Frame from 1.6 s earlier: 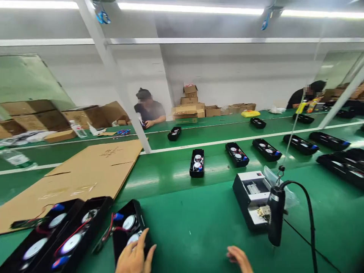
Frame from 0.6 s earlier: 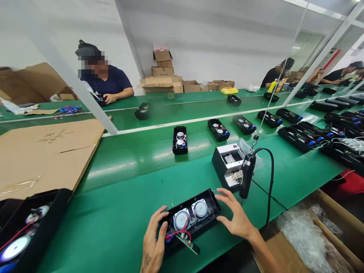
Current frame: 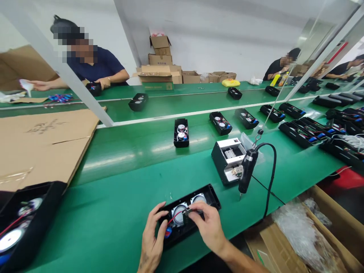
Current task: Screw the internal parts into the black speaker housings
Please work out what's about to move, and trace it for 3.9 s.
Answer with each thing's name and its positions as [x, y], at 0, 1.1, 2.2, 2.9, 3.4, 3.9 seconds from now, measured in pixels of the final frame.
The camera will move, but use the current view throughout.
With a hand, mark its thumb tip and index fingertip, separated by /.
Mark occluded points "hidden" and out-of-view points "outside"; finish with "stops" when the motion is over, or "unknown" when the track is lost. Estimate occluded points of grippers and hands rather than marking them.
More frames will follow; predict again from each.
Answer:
black speaker housing: [189, 213] [192, 208] [192, 208] [198, 202] stops
black electric screwdriver: [247, 171] [247, 171] [249, 168] [272, 161] [249, 179] [284, 154]
left hand: [163, 220]/[166, 213] [172, 231]/[176, 220] [185, 229]/[180, 227] [189, 215]/[190, 216] [194, 215]/[193, 216] [193, 213]/[192, 214]
right hand: [188, 214]/[185, 214] [193, 227]/[187, 225] [239, 178]/[249, 168] [250, 157]/[259, 153] [227, 185]/[234, 168] [261, 153]/[270, 147]

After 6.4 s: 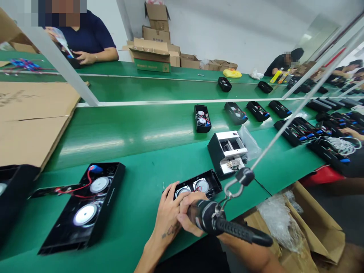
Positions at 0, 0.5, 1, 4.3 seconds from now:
black speaker housing: [193, 191] [193, 193] [190, 197] [185, 119]
black speaker housing: [88, 205] [88, 205] [88, 205] [137, 196]
black electric screwdriver: [204, 215] [283, 156] [261, 163] [249, 162]
left hand: [184, 203]/[191, 196] [187, 209]/[186, 203] [199, 202]/[196, 202] [142, 208]/[123, 202]
right hand: [176, 222]/[182, 209] [257, 152]/[268, 147] [241, 164]/[246, 155] [167, 250]/[155, 240]

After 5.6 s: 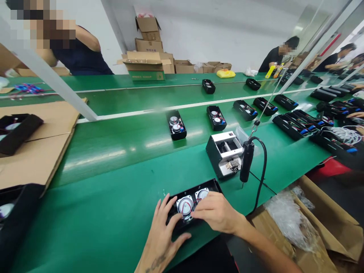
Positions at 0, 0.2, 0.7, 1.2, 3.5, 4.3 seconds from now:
black speaker housing: [193, 203] [195, 203] [195, 205] [194, 193] [193, 200] [194, 199]
black electric screwdriver: [246, 162] [246, 162] [246, 162] [246, 162] hidden [241, 186]
left hand: [185, 227]/[181, 217] [181, 224]/[184, 217] [188, 227]/[190, 219] [187, 218]/[180, 212] [187, 213]/[186, 216] [187, 213]/[187, 216]
right hand: [196, 214]/[190, 218] [198, 216]/[197, 219] [200, 228]/[194, 227] [193, 209]/[185, 204] unknown

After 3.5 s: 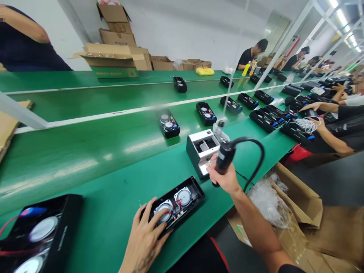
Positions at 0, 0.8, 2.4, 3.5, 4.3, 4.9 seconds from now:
black electric screwdriver: hidden [216, 188] [226, 160] [213, 190] [262, 145] [231, 162]

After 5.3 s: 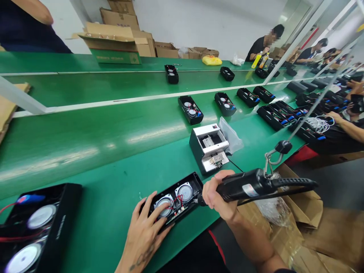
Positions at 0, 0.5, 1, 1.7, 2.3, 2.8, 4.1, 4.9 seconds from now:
black speaker housing: [173, 202] [175, 201] [174, 202] [175, 200] [177, 198] [176, 199] [174, 203] [164, 211]
black electric screwdriver: [238, 187] [225, 190] [213, 211] [267, 156] [243, 175] [203, 205] [213, 204] [232, 178]
left hand: [171, 217]/[167, 221] [171, 218]/[167, 221] [169, 218]/[170, 218] [170, 214]/[166, 220] [174, 215]/[172, 217] [176, 217]/[175, 215] [168, 219]/[169, 219] [178, 214]/[178, 212]
right hand: [210, 191]/[218, 180] [195, 197]/[205, 185] [178, 217]/[190, 209] [238, 153]/[248, 147] [217, 181]/[223, 170] [166, 221]/[176, 202] [180, 213]/[188, 199] [214, 179]/[220, 173]

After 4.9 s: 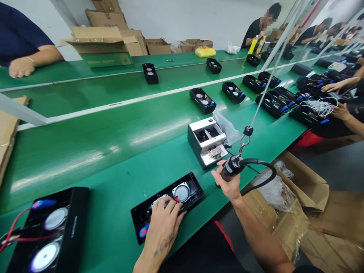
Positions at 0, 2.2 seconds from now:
black electric screwdriver: [230, 169] [220, 237]
left hand: [181, 208]/[181, 206] [183, 209]/[185, 212]
right hand: [212, 172]/[218, 166] [181, 231]/[188, 225]

